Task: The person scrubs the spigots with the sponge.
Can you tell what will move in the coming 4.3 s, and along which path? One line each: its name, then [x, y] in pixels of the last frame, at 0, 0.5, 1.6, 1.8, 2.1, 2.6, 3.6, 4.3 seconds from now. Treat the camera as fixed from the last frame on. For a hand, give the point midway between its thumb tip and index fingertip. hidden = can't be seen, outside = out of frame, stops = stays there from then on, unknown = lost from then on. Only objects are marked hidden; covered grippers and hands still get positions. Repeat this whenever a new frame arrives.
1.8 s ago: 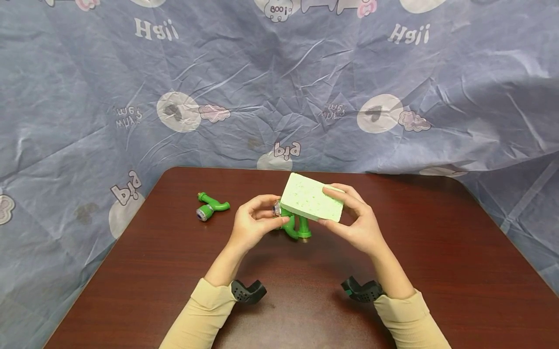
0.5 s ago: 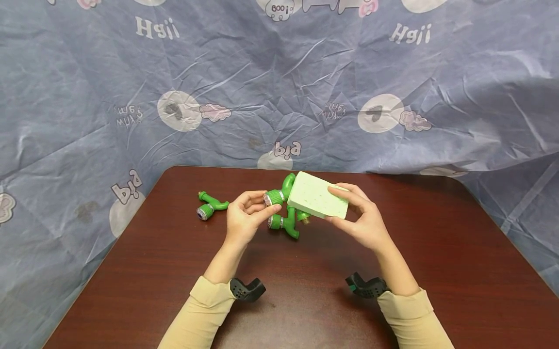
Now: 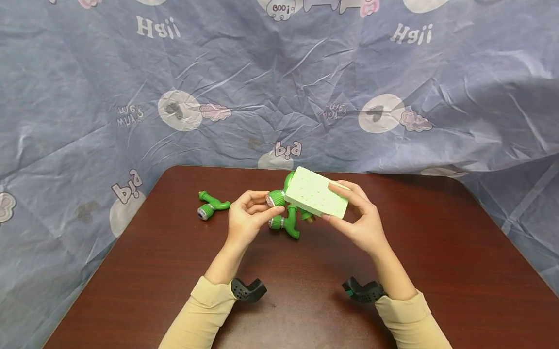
light green sponge: [316, 194] [319, 201] [313, 195] [330, 184] [322, 189] [325, 187] [323, 189] [330, 190]
green spigot: [284, 196] [284, 193] [298, 210] [305, 205] [302, 205] [305, 211] [284, 192] [272, 187]
left hand: [281, 202] [278, 200] [295, 212] [294, 211] [293, 210] [298, 215] [274, 198] [261, 190]
right hand: [334, 203] [338, 208] [332, 203] [341, 197] [338, 199] [340, 196] [338, 197] [345, 198]

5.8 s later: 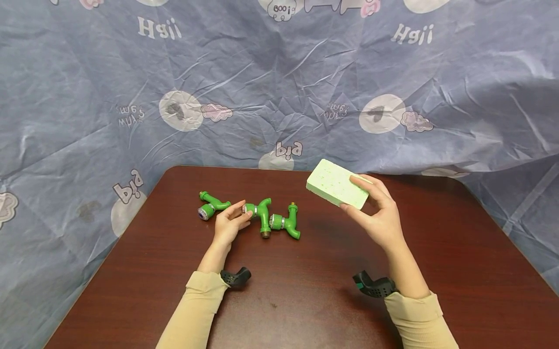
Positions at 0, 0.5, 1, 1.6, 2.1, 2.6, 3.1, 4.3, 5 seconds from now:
light green sponge: [336, 185] [335, 186] [334, 187] [335, 187] [334, 188] [334, 188] [334, 188] [311, 195] [311, 197]
green spigot: [213, 205] [213, 205] [213, 205] [213, 205] [213, 204] [214, 204] [214, 198] [281, 198] [292, 210]
left hand: [254, 207] [255, 209] [252, 208] [217, 197] [212, 206] [212, 209] [213, 204] [286, 204] [296, 209]

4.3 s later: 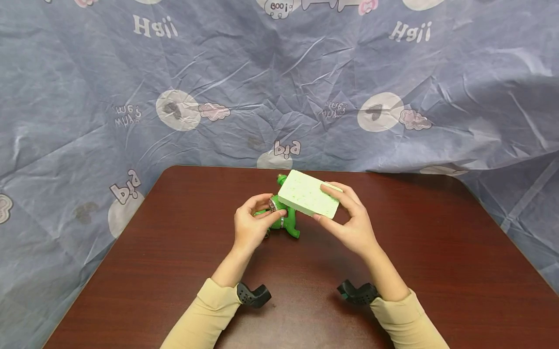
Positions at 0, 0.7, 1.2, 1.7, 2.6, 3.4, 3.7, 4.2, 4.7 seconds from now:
light green sponge: [309, 195] [309, 196] [317, 192] [318, 191] [328, 190] [332, 189] [332, 188] [326, 186] [326, 191]
green spigot: [279, 198] [291, 210] [301, 210] [305, 211] [295, 199] [294, 200] [292, 199] [307, 215] [304, 214]
left hand: [284, 203] [294, 209] [296, 212] [299, 213] [290, 206] [293, 212] [293, 212] [304, 222] [302, 219]
right hand: [324, 203] [326, 202] [334, 197] [335, 196] [345, 197] stops

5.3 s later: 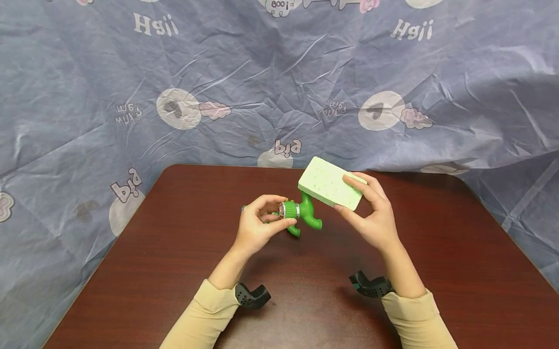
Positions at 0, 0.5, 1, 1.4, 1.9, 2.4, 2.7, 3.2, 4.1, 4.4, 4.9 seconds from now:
light green sponge: [331, 184] [314, 194] [326, 185] [316, 193] [315, 194] [314, 197] [315, 197] [315, 196] [312, 197] [312, 198] [323, 188]
green spigot: [303, 209] [294, 214] [293, 210] [291, 211] [285, 207] [282, 208] [283, 209] [284, 212] [284, 205] [276, 203] [282, 200]
left hand: [296, 211] [296, 210] [296, 212] [295, 210] [288, 203] [286, 204] [286, 204] [286, 208] [282, 207] [282, 205] [279, 202]
right hand: [347, 194] [330, 203] [338, 196] [330, 202] stops

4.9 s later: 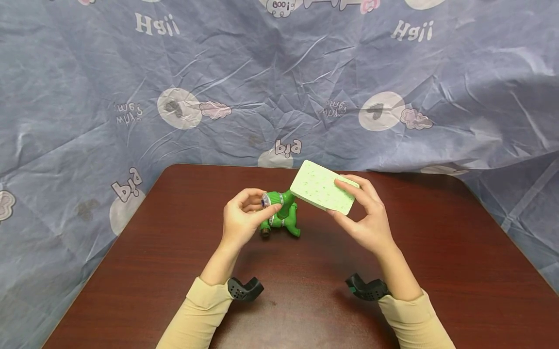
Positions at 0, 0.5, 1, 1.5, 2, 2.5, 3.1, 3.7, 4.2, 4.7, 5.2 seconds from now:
light green sponge: [323, 188] [314, 195] [311, 199] [311, 194] [308, 204] [305, 204] [311, 193] [311, 193] [310, 194] [311, 195] [305, 200]
green spigot: [282, 200] [278, 202] [275, 199] [282, 205] [272, 192] [274, 197] [278, 201] [279, 203] [275, 198] stops
left hand: [279, 202] [278, 198] [274, 195] [280, 197] [264, 191] [272, 193] [281, 194] [283, 195] [283, 196] [280, 197] [282, 201]
right hand: [338, 200] [330, 205] [328, 208] [327, 205] [324, 214] [323, 213] [328, 204] [328, 204] [326, 205] [328, 205] [322, 210]

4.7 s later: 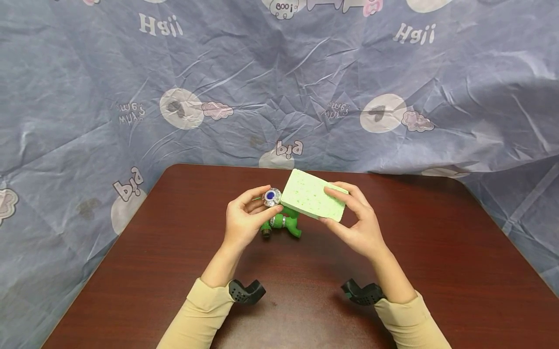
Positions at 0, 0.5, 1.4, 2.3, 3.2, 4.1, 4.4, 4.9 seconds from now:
green spigot: [275, 199] [275, 203] [281, 206] [279, 202] [273, 199] [283, 205] [285, 208] [297, 222]
left hand: [282, 198] [284, 202] [291, 203] [288, 202] [283, 198] [288, 204] [290, 205] [291, 209]

